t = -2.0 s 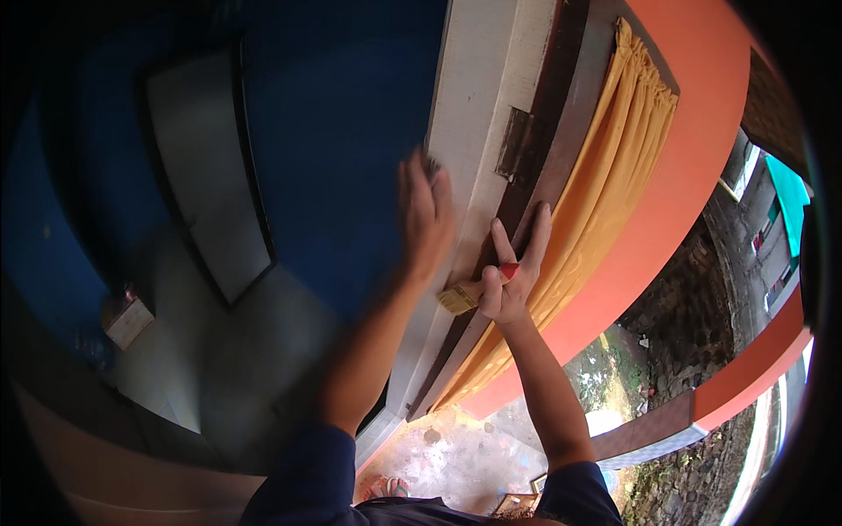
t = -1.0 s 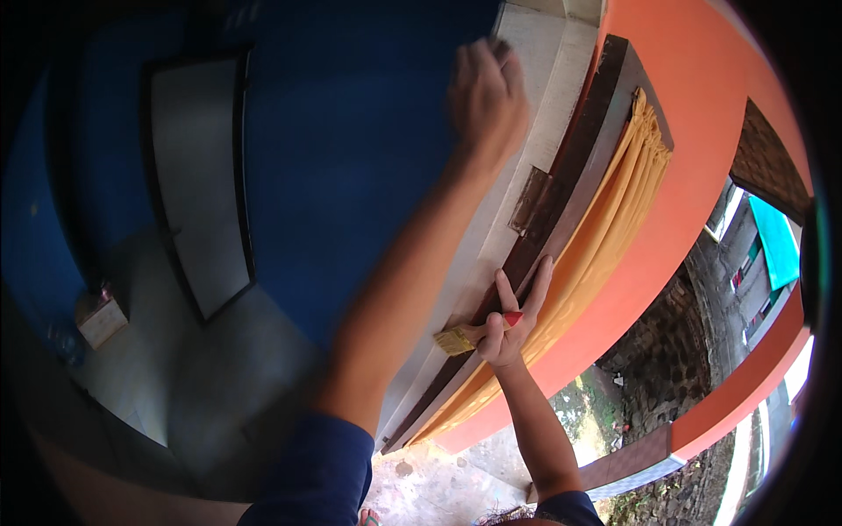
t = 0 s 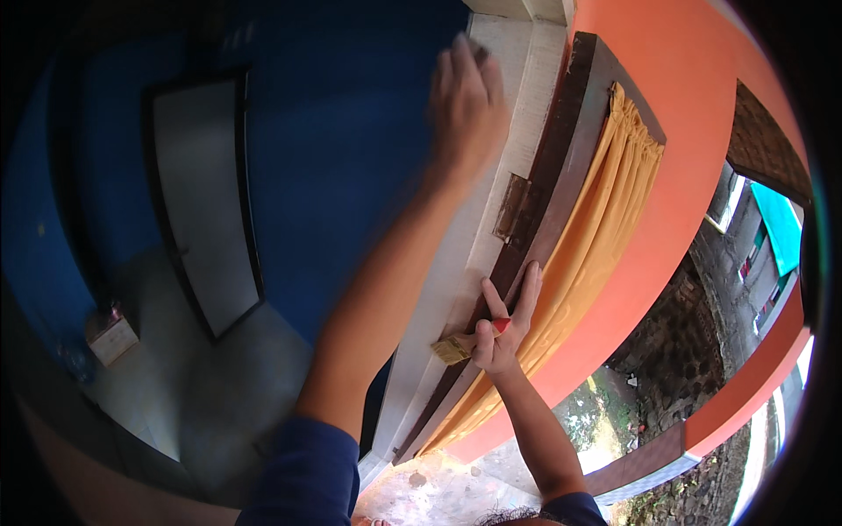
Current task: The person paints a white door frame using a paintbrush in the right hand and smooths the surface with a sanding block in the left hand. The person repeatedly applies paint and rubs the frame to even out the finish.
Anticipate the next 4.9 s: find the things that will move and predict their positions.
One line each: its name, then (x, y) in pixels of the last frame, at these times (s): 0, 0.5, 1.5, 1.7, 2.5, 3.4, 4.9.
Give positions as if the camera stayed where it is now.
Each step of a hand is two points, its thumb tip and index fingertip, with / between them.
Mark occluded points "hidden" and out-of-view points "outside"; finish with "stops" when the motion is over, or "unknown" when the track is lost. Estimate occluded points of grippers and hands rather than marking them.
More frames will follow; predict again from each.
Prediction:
paintbrush with red-tipped handle: (463, 343) (467, 344) (468, 343) (459, 344) (468, 345) (456, 368) (448, 380)
folded reddish-brown sandpaper: (475, 53) (466, 71) (470, 172) (470, 58) (461, 214) (496, 69) (553, 137)
left hand: (490, 64)/(465, 44) (522, 99)/(488, 49) (498, 197)/(485, 138) (491, 99)/(466, 46) (488, 237)/(477, 187) (530, 125)/(524, 73) (581, 182)/(571, 129)
right hand: (482, 321)/(484, 281) (482, 320)/(484, 280) (476, 317)/(478, 280) (466, 317)/(468, 281) (480, 321)/(478, 288) (468, 344)/(473, 309) (460, 358)/(465, 325)

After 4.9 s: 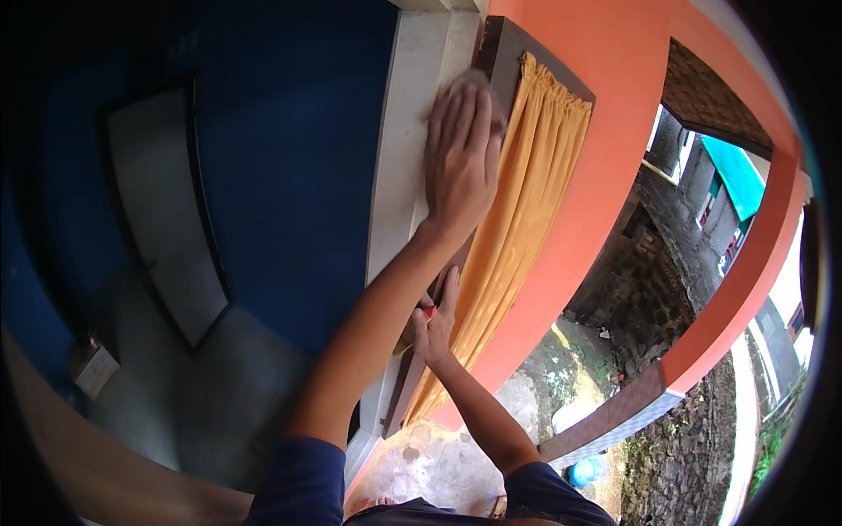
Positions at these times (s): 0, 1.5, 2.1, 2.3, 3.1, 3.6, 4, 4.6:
paintbrush with red-tipped handle: (412, 331) (377, 376) (374, 388) (368, 396) (341, 338) (322, 290) (336, 271) (330, 279)
folded reddish-brown sandpaper: (468, 103) (350, 353) (355, 364) (354, 366) (439, 261) (462, 166) (472, 150) (500, 61)
left hand: (497, 136)/(484, 94) (353, 367)/(352, 355) (348, 366)/(349, 356) (342, 367)/(349, 358) (363, 369)/(374, 371) (395, 232)/(348, 197) (432, 226)/(360, 180) (413, 216)/(368, 214)
right hand: (419, 309)/(419, 280) (375, 384)/(384, 351) (370, 397)/(374, 357) (375, 407)/(380, 360) (434, 276)/(451, 241) (450, 190)/(470, 144) (455, 174)/(477, 126) (484, 101)/(509, 61)

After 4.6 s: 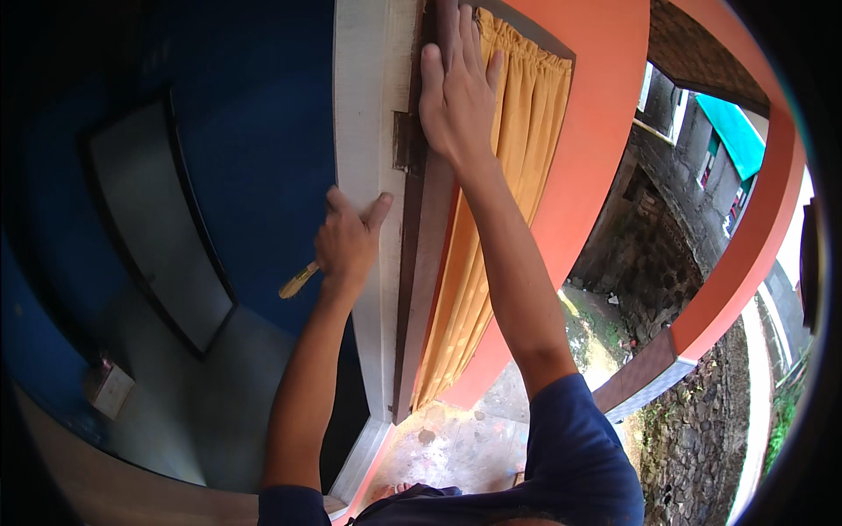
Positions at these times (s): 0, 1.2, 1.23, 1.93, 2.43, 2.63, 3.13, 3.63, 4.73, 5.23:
folded reddish-brown sandpaper: (447, 21) (441, 43) (443, 24) (434, 90) (426, 137) (455, 47) (456, 50) (450, 65) (436, 207) (429, 174)
right hand: (434, 66)/(459, 20) (412, 85)/(437, 35) (418, 59)/(441, 11) (418, 111)/(444, 61) (420, 149)/(442, 99) (439, 75)/(463, 30) (432, 76)/(456, 34) (437, 79)/(464, 33) (419, 210)/(442, 161) (410, 178)/(439, 126)

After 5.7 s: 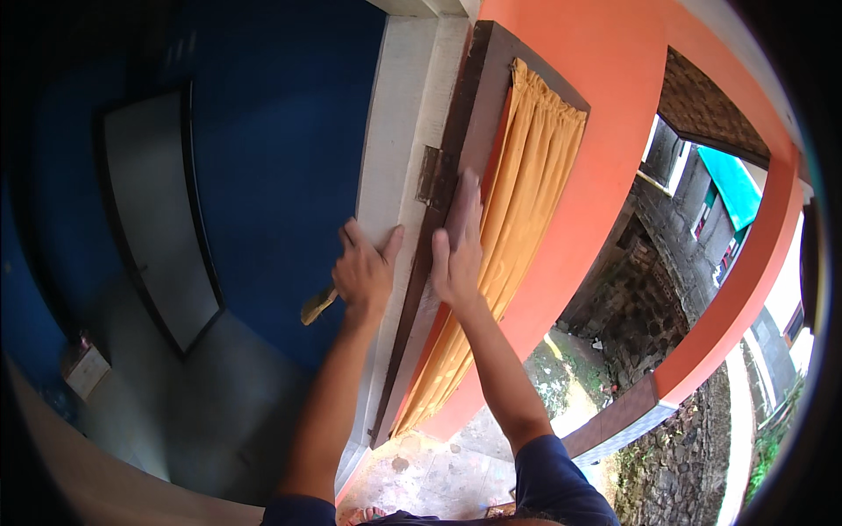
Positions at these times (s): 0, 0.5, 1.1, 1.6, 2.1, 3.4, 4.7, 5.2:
folded reddish-brown sandpaper: (462, 205) (463, 185) (493, 94) (499, 91) (486, 121) (462, 172) (473, 88) (486, 38)
right hand: (443, 212)/(470, 163) (445, 201)/(476, 154) (465, 136)/(504, 90) (463, 135)/(501, 91) (452, 158)/(495, 115) (435, 176)/(479, 131) (498, 102)/(463, 75) (503, 81)/(474, 63)

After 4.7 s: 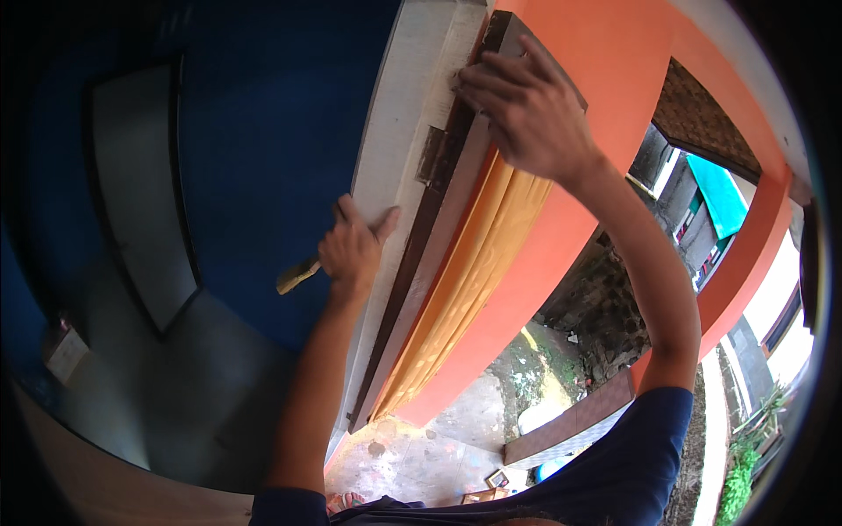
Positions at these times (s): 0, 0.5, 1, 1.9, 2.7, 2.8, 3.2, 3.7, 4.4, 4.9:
folded reddish-brown sandpaper: (484, 72) (502, 25) (482, 99) (496, 49) (460, 139) (469, 123) (467, 130) (489, 57) (440, 184) (476, 123)
right hand: (507, 88)/(475, 59) (514, 69)/(487, 48) (498, 126)/(470, 103) (502, 96)/(474, 73) (481, 163)/(448, 143) (492, 145)/(460, 129) (488, 147)/(463, 137) (504, 107)/(479, 86) (462, 200)/(437, 189) (470, 177)/(457, 159)

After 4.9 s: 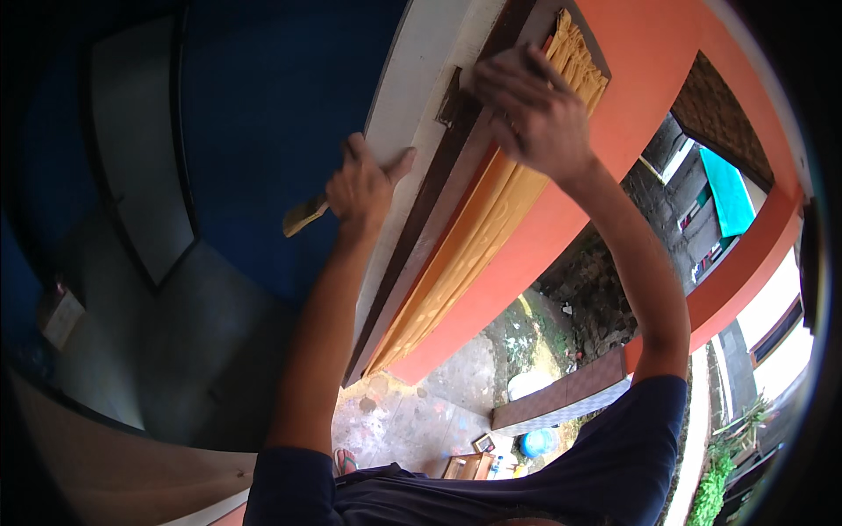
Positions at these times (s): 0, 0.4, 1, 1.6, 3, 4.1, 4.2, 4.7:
folded reddish-brown sandpaper: (499, 68) (502, 48) (500, 36) hidden (505, 44) (484, 43) (512, 5) hidden
right hand: (489, 122)/(477, 102) (501, 95)/(482, 70) (515, 85)/(483, 56) (543, 15)/outside (518, 72)/(485, 45) (488, 57)/(476, 39) (506, 38)/(494, 20) (511, 30)/outside

